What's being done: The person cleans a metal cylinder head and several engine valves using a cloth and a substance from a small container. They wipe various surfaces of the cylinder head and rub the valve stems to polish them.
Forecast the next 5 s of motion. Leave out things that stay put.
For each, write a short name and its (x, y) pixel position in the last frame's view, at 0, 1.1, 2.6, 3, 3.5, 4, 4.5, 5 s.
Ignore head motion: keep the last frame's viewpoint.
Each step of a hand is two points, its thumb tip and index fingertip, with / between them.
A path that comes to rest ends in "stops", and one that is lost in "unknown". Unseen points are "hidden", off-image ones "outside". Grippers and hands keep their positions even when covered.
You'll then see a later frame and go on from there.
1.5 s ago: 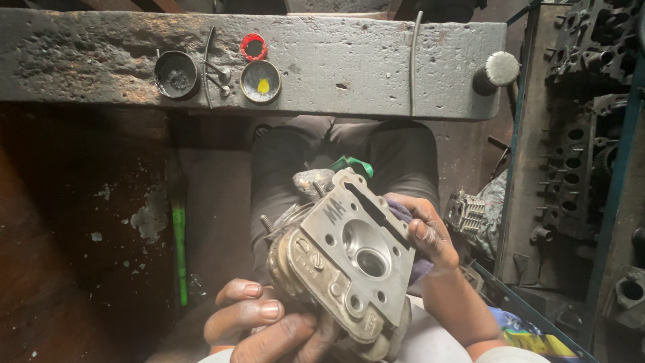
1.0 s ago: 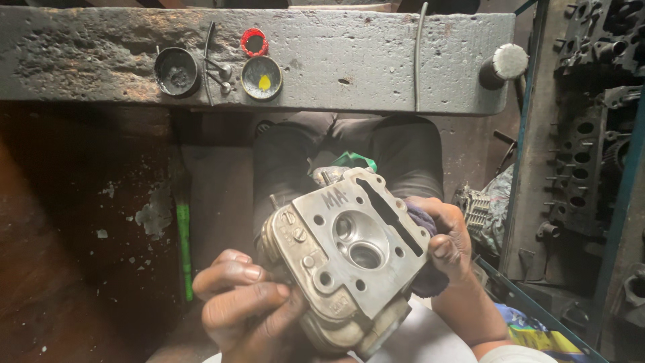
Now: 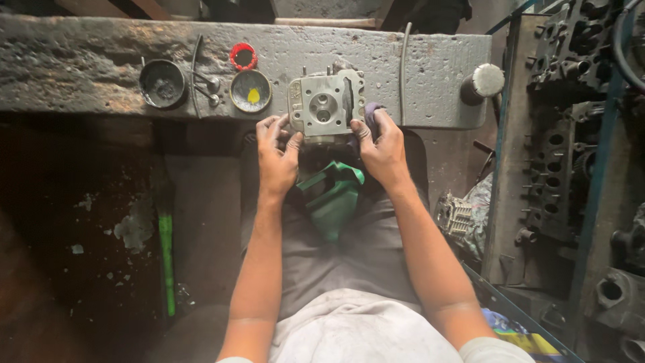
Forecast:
purple cloth: (372, 117) (436, 111) (436, 111) (436, 111) (441, 110) (308, 213) (278, 255) (329, 291)
metal tool with round knob: (485, 82) (484, 89) (309, 88) (320, 86) stops
left hand: (302, 136)/(290, 116) (302, 147)/(304, 137) (298, 146)/(299, 138) (299, 147)/(303, 138) (293, 163)/(298, 162) (313, 201)/(321, 195) (274, 217)/(276, 207) (327, 278)/(328, 263)
right hand: (355, 121)/(368, 125) (468, 89)/(490, 87) (318, 115)/(304, 62) (394, 106)/(403, 70) (434, 127)/(446, 122) (318, 246)/(327, 234) (309, 279)/(324, 262) (355, 265)/(345, 255)

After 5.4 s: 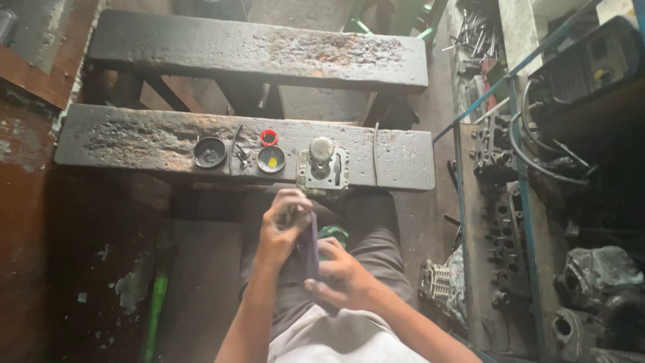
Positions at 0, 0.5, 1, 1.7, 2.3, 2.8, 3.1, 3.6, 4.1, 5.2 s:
purple cloth: (309, 245) (298, 210) (297, 208) (320, 200) (309, 184) (312, 200) (339, 186) (303, 196) (300, 188) (304, 195)
steel engine valve: (242, 152) (242, 152) (242, 152) hidden hidden (302, 165) (345, 151) (299, 175) (311, 172) (303, 188)
left hand: (305, 216)/(305, 206) (280, 187)/(304, 165) (288, 206)/(301, 195) (236, 134)/(222, 127) (238, 134)/(228, 120) (288, 162)/(281, 136) (310, 216)/(316, 220) (305, 185)/(313, 185) (281, 162)/(293, 171) (295, 162)/(302, 176)
right hand: (312, 280)/(312, 273) (293, 227)/(288, 200) (300, 215)/(301, 196) (317, 196)/(317, 189) (324, 191)/(311, 160) (326, 191)/(322, 177) (352, 181)/(353, 169) (330, 210)/(313, 195) (337, 206)/(324, 195) (317, 205)/(314, 200)

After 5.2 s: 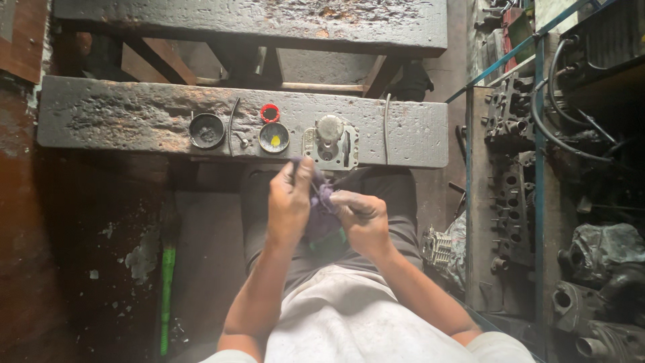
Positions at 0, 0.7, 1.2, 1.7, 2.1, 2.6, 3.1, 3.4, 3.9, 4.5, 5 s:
purple cloth: (321, 202) (340, 236) (380, 191) (427, 136) stops
steel engine valve: (319, 193) (341, 216) (319, 210) (282, 221) (262, 226) (260, 220) (263, 218) (258, 198) (335, 205) (347, 234) (342, 233)
left hand: (312, 166)/(319, 180) (324, 194)/(334, 198) (324, 217)/(316, 205) (279, 216)/(276, 212) (261, 215)/(257, 212) (260, 209)/(256, 207) (262, 210)/(259, 207) (235, 195)/(235, 186) (328, 207)/(324, 188) (346, 235)/(340, 226) (338, 229)/(334, 228)
right hand: (334, 208)/(331, 203) (349, 229)/(336, 211) (393, 182)/(394, 162) (369, 153)/(366, 141) (282, 162)/(279, 145) (288, 159)/(282, 145) (287, 159)/(280, 145) (297, 186)/(281, 155) (355, 263)/(372, 196) (352, 265)/(381, 224) (365, 256)/(375, 225)

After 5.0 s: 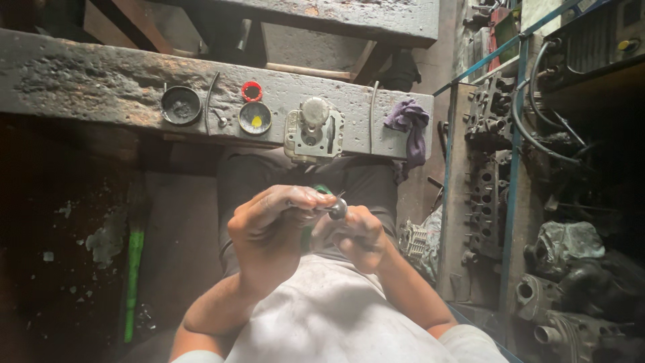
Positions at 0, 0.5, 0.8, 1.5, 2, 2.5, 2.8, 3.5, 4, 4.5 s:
steel engine valve: (322, 207) (329, 206) (330, 208) (324, 207) (335, 210) (327, 210) (329, 210) (324, 204) (324, 204) (234, 187)
left hand: (319, 203)/(315, 200) (319, 203)/(320, 199) (320, 204)/(322, 199) (317, 204)/(317, 195) (327, 209)/(326, 200) (329, 208)/(324, 198) (330, 208)/(324, 196) (325, 205)/(314, 191) (323, 202)/(311, 194) (233, 184)/(217, 180)
right hand: (343, 236)/(356, 202) (339, 235)/(350, 189) (338, 222)/(340, 210) (339, 218)/(347, 201) (335, 216)/(353, 187) (332, 213)/(328, 204) (333, 210)/(355, 206) (328, 214)/(349, 211) (332, 209)/(356, 198) (320, 171)/(294, 141)

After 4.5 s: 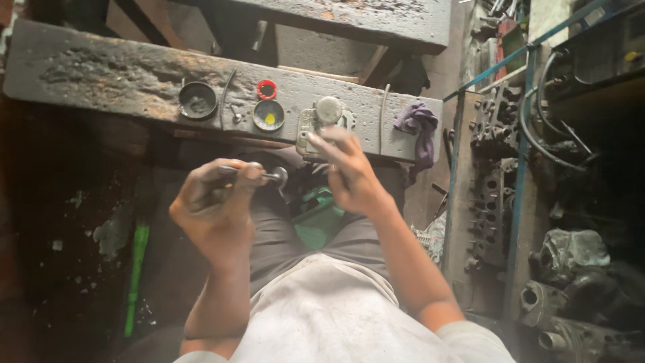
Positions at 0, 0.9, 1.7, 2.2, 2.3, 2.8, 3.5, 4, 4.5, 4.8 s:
purple cloth: (419, 127) (419, 127) (419, 127) (419, 127) (419, 127) (419, 127) (419, 127) (415, 114) (418, 115) (412, 117)
steel engine valve: (258, 173) (192, 209) (232, 179) (323, 187) (325, 185) (325, 185) (323, 181) (300, 173) (307, 168) (311, 168)
left hand: (258, 170)/(242, 167) (187, 202)/(177, 203) (225, 176)/(216, 168) (315, 184)/(310, 163) (316, 183)/(312, 164) (319, 184)/(318, 167) (314, 180)/(313, 168) (294, 172)/(290, 160) (301, 166)/(299, 155) (304, 165)/(302, 154)
right hand: (334, 168)/(312, 137) (281, 94)/(278, 98) (331, 143)/(292, 128) (376, 201)/(356, 183) (377, 199)/(354, 182) (379, 190)/(353, 173) (371, 181)/(344, 160) (407, 120)/(423, 105) (418, 120)/(422, 114) (413, 118)/(422, 111)

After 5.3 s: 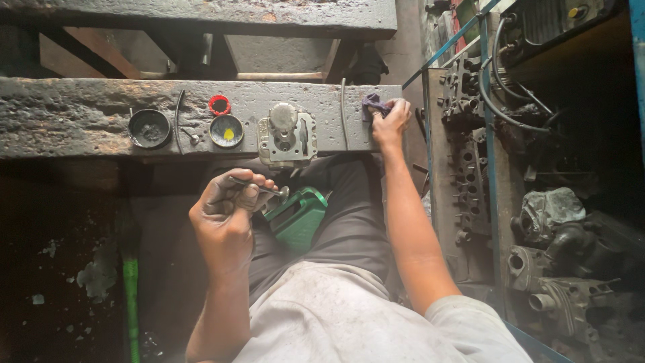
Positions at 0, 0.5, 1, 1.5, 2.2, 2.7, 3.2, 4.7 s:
purple cloth: (375, 106) (374, 107) (374, 107) (374, 105) (373, 107) (373, 110) (376, 122) (376, 122)
steel engine valve: (262, 188) (260, 188) (261, 187) (263, 188) (263, 189) (260, 191) (282, 193) (199, 76)
left hand: (254, 187)/(250, 176) (253, 186)/(249, 175) (253, 186)/(249, 175) (255, 186)/(251, 176) (255, 188)/(252, 178) (252, 188)/(248, 177) (288, 193)/(273, 189) (271, 160)/(270, 162)
right hand: (373, 109)/(385, 106) (376, 106)/(387, 104) (374, 107)/(381, 100) (374, 107)/(388, 103) (379, 110)/(379, 100) (376, 114)/(393, 97) (348, 220)/(317, 170) (206, 88)/(202, 70)

